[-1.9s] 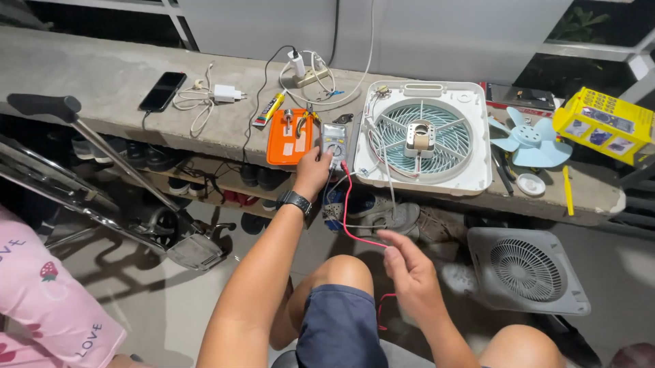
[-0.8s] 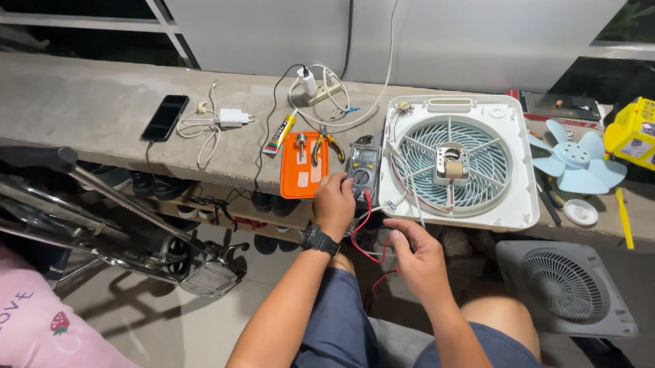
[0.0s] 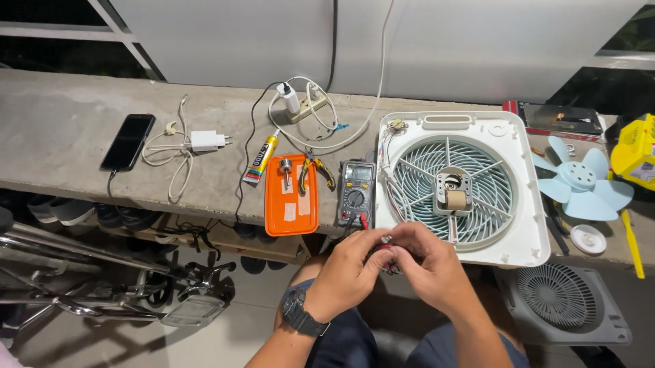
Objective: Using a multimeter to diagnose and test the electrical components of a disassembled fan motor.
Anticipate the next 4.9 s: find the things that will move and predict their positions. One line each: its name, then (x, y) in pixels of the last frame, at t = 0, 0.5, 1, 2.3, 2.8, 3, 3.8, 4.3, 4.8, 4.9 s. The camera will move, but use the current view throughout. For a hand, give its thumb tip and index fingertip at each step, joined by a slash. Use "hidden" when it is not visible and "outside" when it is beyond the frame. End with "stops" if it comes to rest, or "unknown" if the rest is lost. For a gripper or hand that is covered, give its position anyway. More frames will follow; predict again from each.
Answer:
red test probe with lead: (387, 248) (368, 236) (444, 263) (394, 183) (408, 215) (409, 233) (434, 245) (406, 215) (393, 197) (392, 195)
black test probe with lead: hidden hidden hidden (388, 189) (410, 222) (415, 237) (467, 259) (461, 263) (482, 265) (489, 269)
white fan plug with cord: hidden hidden hidden (380, 212) (369, 203) (373, 207) (389, 249) (352, 231) (345, 226) (344, 225)
left hand: (389, 251)/(391, 233) (258, 202)/(269, 207) (351, 261)/(357, 253) (385, 227)/(380, 227) (364, 203)/(361, 228) (378, 217)/(382, 198) (419, 247)/(417, 236) (380, 226)/(382, 228) (368, 217)/(373, 217) (367, 216)/(371, 215)
right hand: (396, 249)/(390, 237) (468, 271)/(456, 266) (482, 249)/(475, 243) (404, 197)/(401, 182) (403, 217)/(390, 204) (409, 235)/(389, 218) (462, 234)/(433, 224) (440, 243)/(427, 237) (452, 234)/(444, 224) (458, 234)/(449, 223)

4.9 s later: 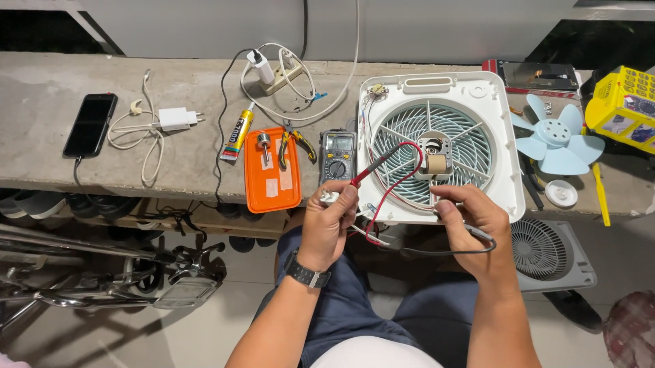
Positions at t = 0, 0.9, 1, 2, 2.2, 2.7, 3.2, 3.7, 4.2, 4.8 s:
red test probe with lead: (376, 165) (448, 208) (451, 206) (448, 207) (448, 208) (457, 206) (462, 217) (451, 223) (435, 222) (429, 217)
black test probe with lead: (472, 231) (460, 234) (460, 234) (459, 236) (460, 236) (466, 238) (477, 248) (465, 251) (449, 246) (441, 241)
white fan plug with cord: (330, 198) (388, 232) (388, 229) (379, 219) (377, 217) (382, 217) (384, 212) (397, 224) (392, 221) (388, 222)
left hand: (352, 188)/(356, 186) (421, 230)/(422, 220) (421, 228)/(422, 219) (411, 218)/(413, 209) (410, 216)/(411, 208) (414, 221)/(414, 213) (401, 222)/(394, 190) (402, 225)/(408, 209) (394, 225)/(402, 207) (393, 226)/(400, 210)
right hand: (442, 199)/(433, 189) (449, 200)/(428, 198) (446, 204)/(427, 201) (435, 212)/(434, 195) (435, 214)/(434, 197) (445, 213)/(443, 198) (446, 220)/(447, 205) (433, 222)/(430, 210) (420, 220)/(415, 211) (414, 215)/(410, 209)

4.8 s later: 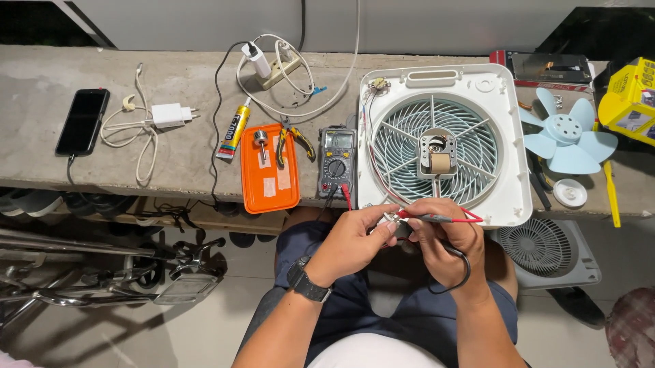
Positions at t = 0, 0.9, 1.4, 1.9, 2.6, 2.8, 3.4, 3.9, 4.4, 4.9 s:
grey digital multimeter: (337, 163) (337, 163) (337, 163) (337, 163) (337, 150) (338, 154) (295, 161) (305, 164) (302, 175) (314, 153)
red test probe with lead: (430, 218) (434, 215) (465, 194) (416, 166) (409, 156) (409, 157) (372, 153) (331, 172) (349, 166) (429, 163)
black test probe with lead: (442, 243) (446, 241) (475, 230) (418, 209) (411, 188) (411, 186) (375, 183) (344, 213) (354, 195) (426, 186)
white fan plug with cord: (388, 222) (390, 219) (317, 181) hidden hidden hidden hidden hidden hidden (298, 165)
left hand: (393, 226)/(401, 208) (394, 223)/(400, 207) (341, 183)/(332, 165) (319, 143)/(299, 136) (361, 160)/(328, 152) (359, 167)/(328, 156) (283, 161)/(301, 150) (300, 160)/(309, 153) (301, 174)/(295, 167) (338, 168)/(293, 156)
right hand: (414, 216)/(410, 210) (416, 213)/(414, 207) (459, 195)/(448, 191) (403, 183)/(394, 174) (392, 169)/(382, 164) (391, 164)/(381, 161) (351, 174)/(349, 162) (324, 193)/(316, 173) (348, 175)/(338, 177) (402, 155)/(395, 150)

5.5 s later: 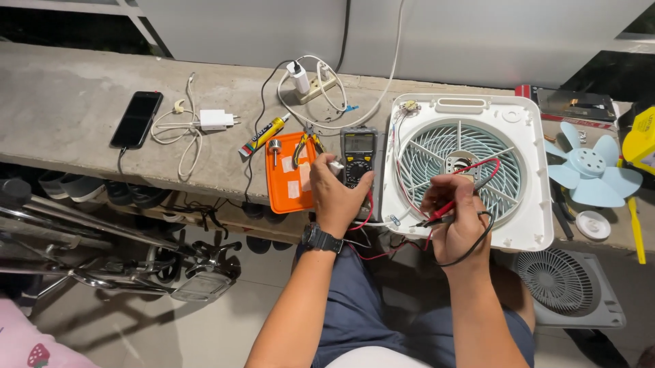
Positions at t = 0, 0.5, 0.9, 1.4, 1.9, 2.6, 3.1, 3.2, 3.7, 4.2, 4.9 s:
red test probe with lead: (455, 201) (465, 214) (478, 237) (471, 236) (480, 249) (462, 236) (446, 233) (447, 234) (437, 231) (435, 231) (428, 227)
black test probe with lead: (455, 217) (464, 233) (477, 256) (489, 268) (497, 278) (479, 270) (462, 262) (464, 263) (454, 260) (451, 258) (444, 254)
white fan plug with cord: (336, 167) (377, 236) (408, 257) (406, 254) (409, 254) (410, 238) (404, 236) (402, 233) (400, 235) (397, 236) (393, 232)
left hand: (371, 177)/(331, 158) (404, 219)/(408, 217) (436, 250)/(440, 242) (438, 247)/(443, 252) (446, 254)/(444, 261) (415, 246)/(411, 216) (406, 244)/(405, 214) (407, 241)/(405, 211) (405, 244)/(405, 214) (401, 244)/(401, 216) (395, 241)/(395, 215)
right hand: (469, 180)/(435, 179) (476, 198)/(448, 197) (465, 223)/(454, 229) (502, 235)/(487, 231) (475, 251)/(477, 236) (451, 238)/(456, 228) (437, 235)/(437, 223) (438, 234)/(438, 222) (428, 232)/(427, 223) (426, 233)/(424, 223) (418, 226)/(417, 218)

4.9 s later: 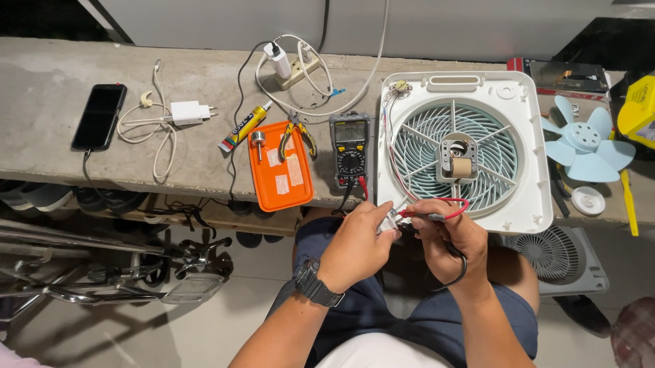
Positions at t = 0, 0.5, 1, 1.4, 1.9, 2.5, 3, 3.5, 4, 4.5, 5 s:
red test probe with lead: (427, 216) (405, 199) (401, 191) (403, 192) (404, 193) (467, 195) (447, 210) (442, 211) (474, 203) (459, 208) (443, 214)
black test probe with lead: (445, 243) (421, 225) (418, 216) (419, 216) (420, 217) (472, 226) (466, 244) (464, 243) (477, 232) (469, 238) (460, 241)
white fan plug with cord: (389, 221) (370, 213) (370, 208) (370, 209) (370, 210) (378, 216) (399, 243) (400, 243) (386, 212) (400, 221) (399, 222)
left hand: (392, 231)/(390, 203) (373, 221)/(373, 192) (373, 216)/(368, 194) (374, 217)/(369, 197) (375, 217)/(370, 197) (390, 221)/(381, 200) (427, 236)/(428, 232) (425, 236)/(428, 231) (397, 225)/(388, 200) (405, 231)/(407, 201) (404, 232)/(403, 201)
right hand: (416, 215)/(415, 207) (396, 202)/(395, 193) (396, 194)/(393, 185) (397, 196)/(394, 187) (398, 197)/(396, 187) (463, 193)/(462, 185) (436, 218)/(433, 210) (432, 219)/(431, 213) (468, 204)/(467, 193) (447, 211)/(450, 198) (429, 216)/(430, 204)

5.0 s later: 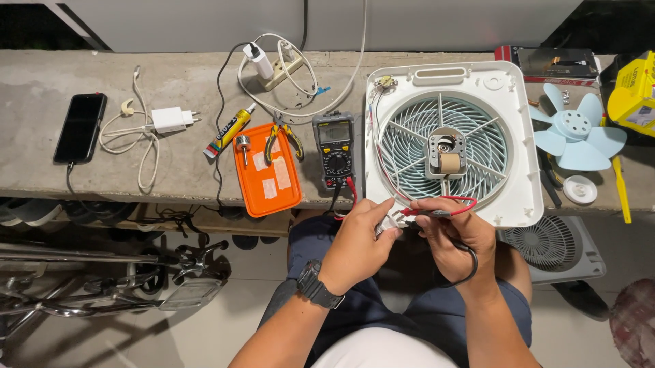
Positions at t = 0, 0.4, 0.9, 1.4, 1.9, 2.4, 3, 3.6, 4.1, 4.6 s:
red test probe with lead: (432, 213) (430, 214) (426, 214) (423, 212) (423, 211) (422, 210) (429, 189) (402, 200) (394, 199) (394, 193)
black test probe with lead: (450, 239) (447, 241) (443, 239) (440, 236) (440, 236) (440, 236) (422, 211) (403, 221) (397, 221) (401, 217)
white fan plug with cord: (390, 221) (389, 223) (388, 225) (387, 223) (386, 223) (385, 223) (359, 202) stops
left hand: (395, 231)/(393, 199) (394, 233)/(392, 202) (393, 232)/(391, 202) (392, 231)/(390, 201) (390, 231)/(388, 201) (391, 231)/(389, 202) (366, 207)/(365, 195) (355, 197)/(358, 221) (355, 199)/(352, 226) (357, 197)/(350, 225)
right hand: (418, 215)/(418, 203) (418, 216)/(418, 207) (416, 217)/(416, 208) (414, 214)/(413, 205) (413, 215)/(413, 206) (411, 212)/(410, 204) (425, 190)/(431, 182) (391, 201)/(395, 194) (384, 202)/(387, 195) (386, 200)/(390, 188)

